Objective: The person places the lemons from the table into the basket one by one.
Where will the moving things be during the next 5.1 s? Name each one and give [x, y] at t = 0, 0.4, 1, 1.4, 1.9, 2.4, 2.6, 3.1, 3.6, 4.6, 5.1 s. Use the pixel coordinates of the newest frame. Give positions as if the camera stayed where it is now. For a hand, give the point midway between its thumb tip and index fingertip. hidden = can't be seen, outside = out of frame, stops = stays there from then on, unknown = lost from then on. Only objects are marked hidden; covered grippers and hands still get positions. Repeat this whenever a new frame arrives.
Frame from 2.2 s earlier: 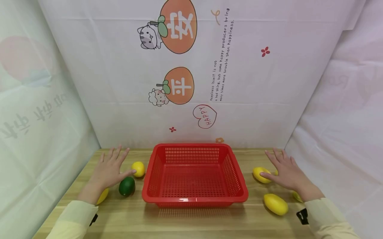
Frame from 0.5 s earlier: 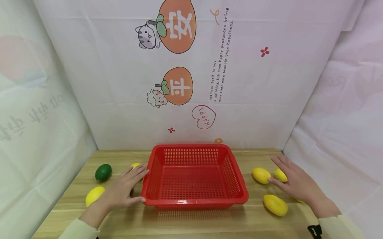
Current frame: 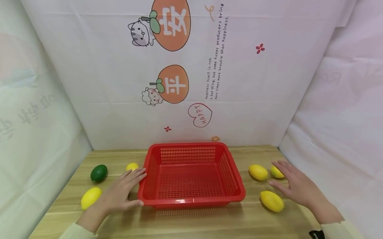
yellow lemon: [272, 201] [272, 201] [272, 201] [272, 201] [271, 200] [270, 199] [270, 199] [270, 200] [273, 194] [265, 180] [255, 175]
right hand: [275, 174] [276, 179] [273, 187] [270, 193] [267, 195] [267, 198] [267, 198] [267, 198] [270, 193] [263, 179] [254, 173]

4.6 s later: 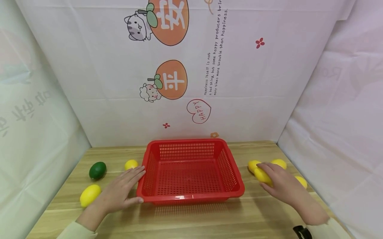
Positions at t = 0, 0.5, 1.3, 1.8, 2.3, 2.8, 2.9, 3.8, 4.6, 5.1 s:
yellow lemon: [264, 177] [254, 171] [240, 164] [230, 163] [221, 164] [213, 165] [211, 166] [201, 171] [195, 176] [194, 178]
right hand: [262, 175] [253, 170] [240, 164] [230, 163] [220, 164] [213, 168] [212, 169] [200, 173] [193, 178] [193, 179]

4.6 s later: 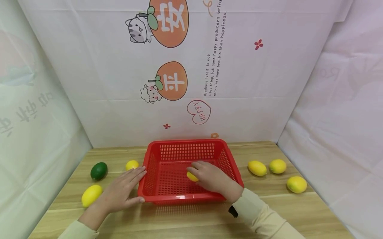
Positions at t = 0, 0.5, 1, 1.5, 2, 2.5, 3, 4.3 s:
yellow lemon: [195, 175] [194, 177] [203, 160] stops
right hand: [193, 177] [193, 179] [194, 177] [196, 177] [200, 174] [209, 168] [219, 163] [251, 156]

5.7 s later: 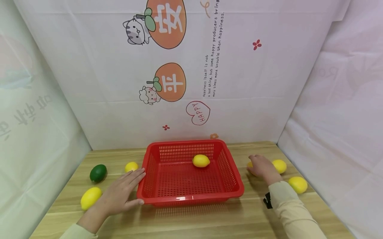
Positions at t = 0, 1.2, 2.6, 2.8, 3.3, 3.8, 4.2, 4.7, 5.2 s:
yellow lemon: [256, 168] [256, 167] [253, 164] [253, 162] [252, 160] [251, 158] [250, 155] [246, 153] [240, 152]
right hand: [253, 163] [253, 167] [252, 163] [252, 162] [251, 160] [250, 158] [249, 154] [246, 153] [239, 152]

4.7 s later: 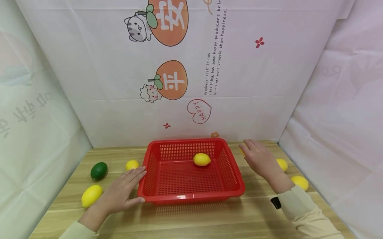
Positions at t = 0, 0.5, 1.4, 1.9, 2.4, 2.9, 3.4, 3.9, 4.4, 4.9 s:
yellow lemon: [248, 152] [241, 150] [222, 156] [211, 163] [206, 169] [203, 173] [202, 174] [207, 181] stops
right hand: [247, 152] [241, 151] [221, 156] [211, 164] [204, 170] [202, 175] [202, 178] [203, 175] [205, 173] [209, 170]

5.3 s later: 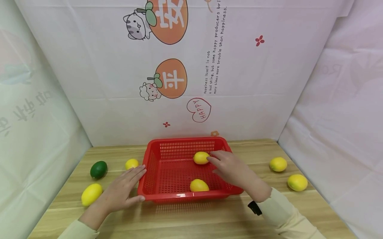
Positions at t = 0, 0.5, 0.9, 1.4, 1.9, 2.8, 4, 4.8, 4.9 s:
right hand: [214, 166] [224, 162] [233, 161] [246, 162] [262, 162] [289, 168] [289, 177] [291, 180] [291, 180]

